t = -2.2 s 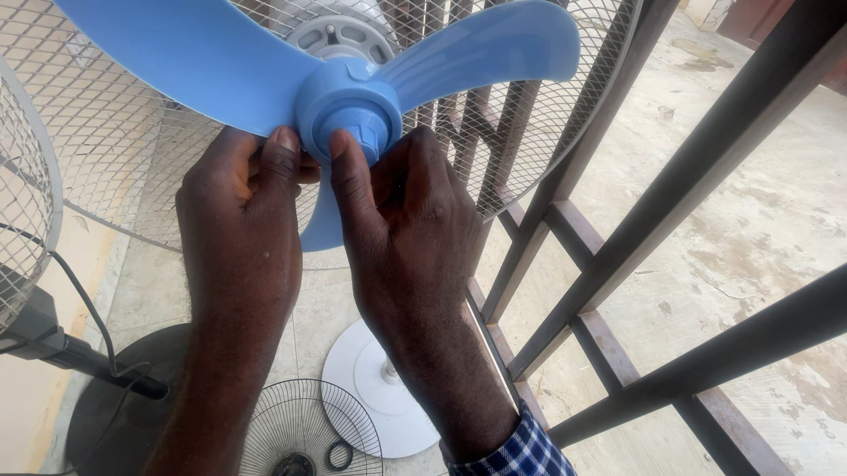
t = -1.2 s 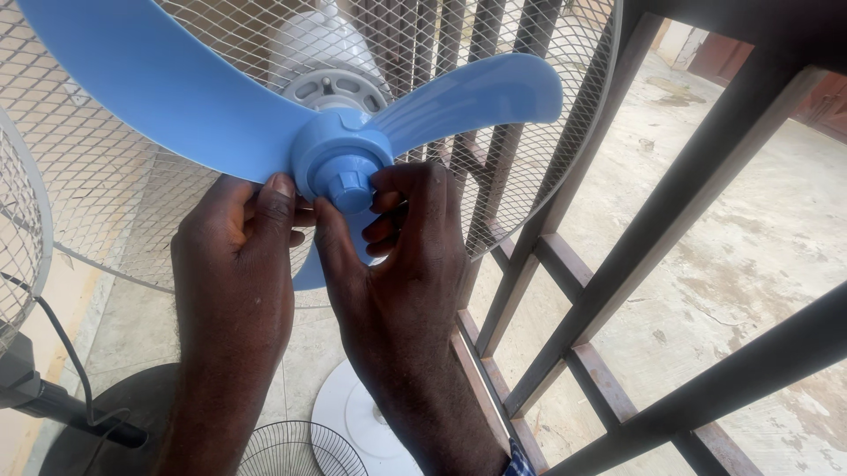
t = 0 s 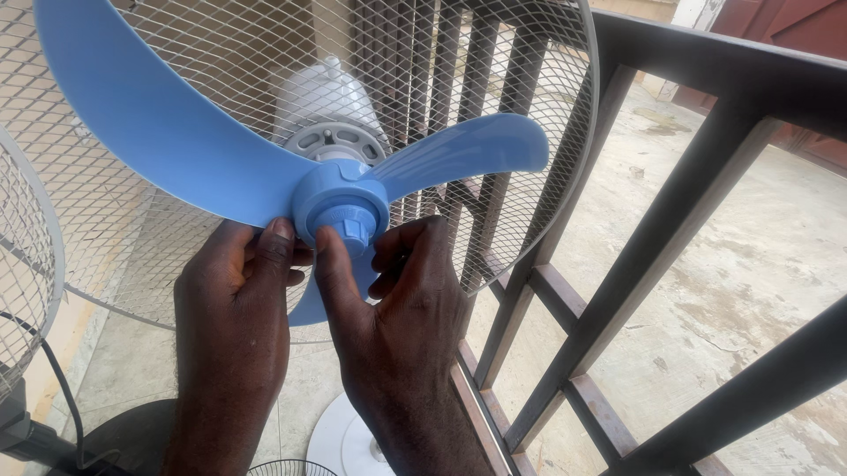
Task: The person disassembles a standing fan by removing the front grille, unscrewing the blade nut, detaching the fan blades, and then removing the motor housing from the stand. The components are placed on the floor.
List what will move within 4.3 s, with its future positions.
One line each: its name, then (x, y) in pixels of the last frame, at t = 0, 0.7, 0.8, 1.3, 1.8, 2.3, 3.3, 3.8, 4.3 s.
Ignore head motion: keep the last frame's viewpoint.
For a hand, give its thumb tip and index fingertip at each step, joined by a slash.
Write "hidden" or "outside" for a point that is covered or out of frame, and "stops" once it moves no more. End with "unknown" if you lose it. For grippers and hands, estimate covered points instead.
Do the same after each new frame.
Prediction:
blue blade nut: (347, 230) (351, 238) (351, 239) (304, 239) (287, 254) (294, 332) outside outside outside
left hand: (280, 224)/(300, 234) (279, 221)/(301, 229) (277, 220)/(301, 226) (244, 217)/(292, 261) (269, 234)/(287, 261) (282, 315)/(285, 328) outside outside outside
right hand: (323, 249)/(375, 258) (331, 236)/(356, 292) (333, 236)/(356, 282) (290, 281)/(314, 239) (275, 298)/(303, 257) (266, 349)/(285, 313) outside outside outside

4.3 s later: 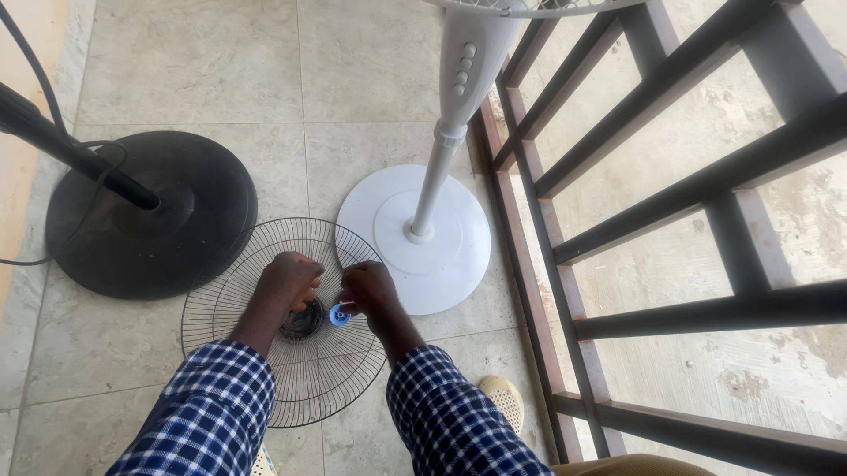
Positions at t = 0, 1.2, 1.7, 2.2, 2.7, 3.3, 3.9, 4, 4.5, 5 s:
right hand: (347, 277)/(342, 279) outside unknown

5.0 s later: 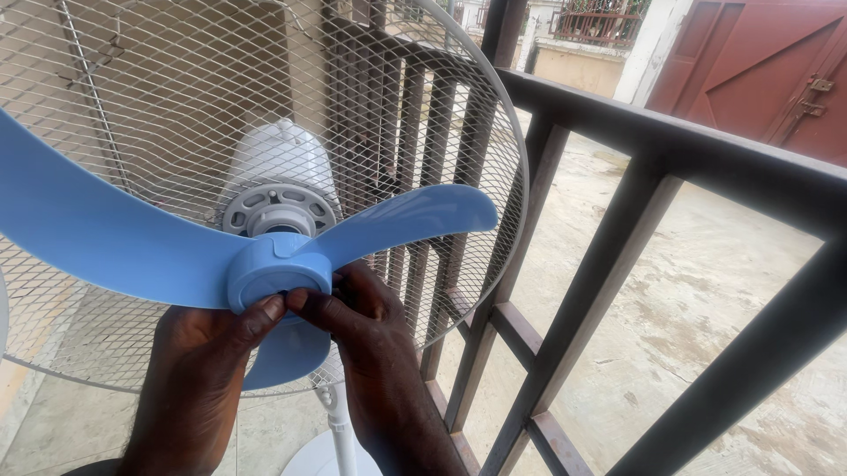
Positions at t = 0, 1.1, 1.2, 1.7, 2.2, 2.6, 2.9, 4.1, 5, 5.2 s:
blue three-blade fan propeller: (281, 275) (292, 265) (292, 265) (292, 265) (292, 265) (292, 267) (289, 269) (285, 340) (254, 427) (255, 442)
left hand: (270, 300)/(280, 282) (166, 328)/(231, 300) (137, 358)/(244, 315) (152, 346)/(232, 308) (132, 378)/(241, 348) (224, 295)/(240, 258) (258, 298)/(265, 260) (263, 347)/(261, 317) (238, 460)/(230, 428) outside/(231, 438)
right hand: (300, 292)/(296, 268) (440, 263)/(382, 286) (439, 264)/(370, 296) (472, 282)/(394, 283) (501, 282)/(414, 323) (379, 279)/(365, 248) (323, 292)/(327, 256) (307, 352)/(296, 331) (327, 395)/(289, 405) (331, 395)/(286, 407)

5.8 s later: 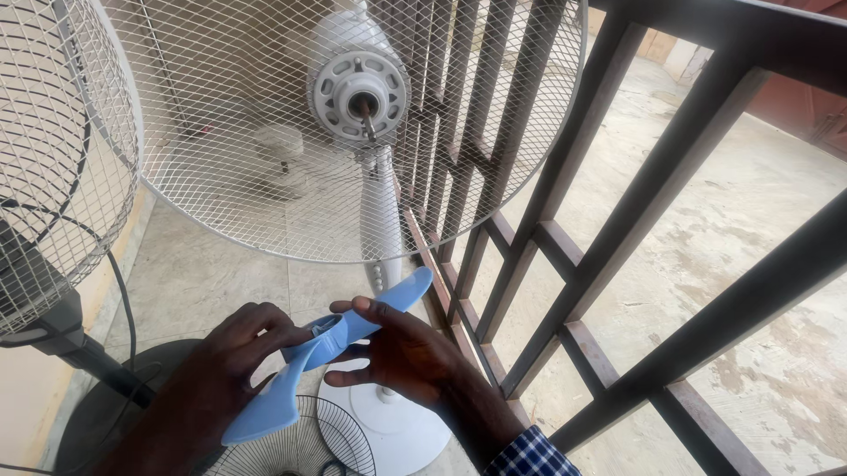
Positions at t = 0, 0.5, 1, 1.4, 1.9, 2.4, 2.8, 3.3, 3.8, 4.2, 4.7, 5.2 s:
blue three-blade fan propeller: (322, 341) (315, 382) (310, 395) (300, 413) (277, 454) outside outside outside outside outside hidden hidden
left hand: (292, 387)/(315, 330) (273, 389)/(284, 338) (275, 427)/(282, 375) (265, 441)/(272, 399) (246, 469)/(242, 447) outside/(242, 470) outside/(246, 475) outside (265, 416)/(242, 396) (304, 318)/(281, 300) (354, 175)/(329, 156) (332, 137)/(275, 97)
right hand: (365, 304)/(336, 315) (348, 357)/(336, 346) (344, 360)/(339, 366) (322, 399)/(323, 404) (293, 442)/(299, 451) (285, 457)/(287, 464) (287, 464)/(283, 475) (300, 443)/(300, 452) (316, 394)/(315, 397) (337, 300)/(338, 311) (410, 150)/(396, 156) (409, 130)/(405, 115)

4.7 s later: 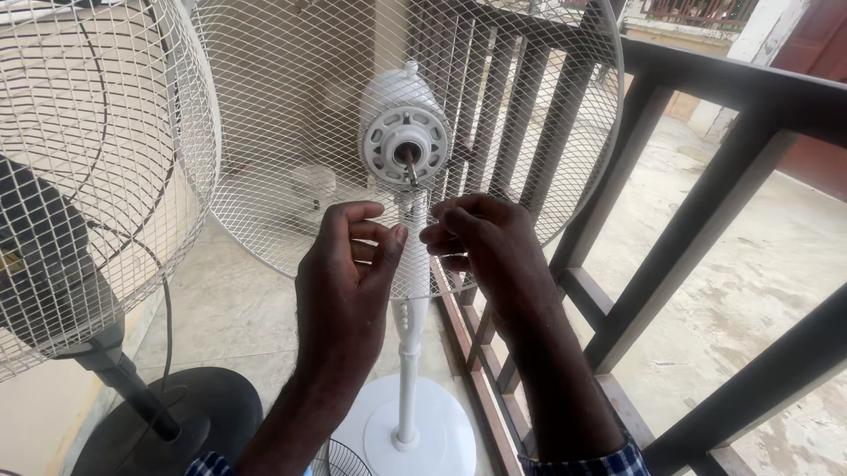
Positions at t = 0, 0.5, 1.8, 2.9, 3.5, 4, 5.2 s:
white slotted grille lock nut: (405, 147) (405, 147) (401, 158) (415, 152) (414, 164) (412, 160) (399, 159)
left hand: (400, 233)/(378, 214) (383, 201)/(338, 164) (408, 219)/(372, 142) (389, 208)/(379, 142) (375, 210)/(382, 151) (392, 203)/(413, 145) (379, 229)/(395, 132)
right hand: (447, 212)/(434, 214) (449, 197)/(444, 181) (433, 201)/(437, 159) (406, 197)/(436, 151) (388, 185)/(433, 144) (404, 202)/(431, 157) (419, 214)/(413, 146)

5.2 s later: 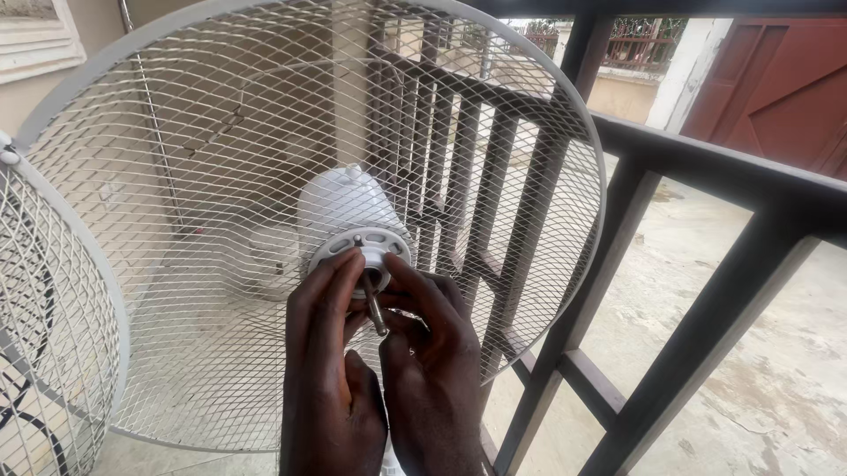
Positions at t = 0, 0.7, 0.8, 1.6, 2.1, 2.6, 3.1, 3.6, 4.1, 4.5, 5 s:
white slotted grille lock nut: (364, 262) (358, 267) (363, 265) (368, 267) (364, 272) (382, 275) (369, 267) (370, 269) (369, 271) (377, 273) (369, 272)
left hand: (345, 366)/(359, 254) (368, 334)/(364, 262) (373, 332)/(353, 254) (340, 331)/(349, 254) (316, 327)/(308, 233) (384, 340)/(336, 259) (349, 341)/(333, 261) (358, 332)/(342, 267) (372, 347)/(337, 275) (346, 352)/(335, 267) (365, 343)/(338, 270)
right hand: (394, 344)/(381, 258) (391, 316)/(383, 265) (395, 308)/(384, 265) (361, 267)/(383, 273) (351, 258)/(391, 273) (355, 277)/(390, 276) (358, 287)/(389, 275) (373, 300)/(393, 269) (384, 305)/(389, 265) (385, 301)/(407, 273) (385, 306)/(391, 270)

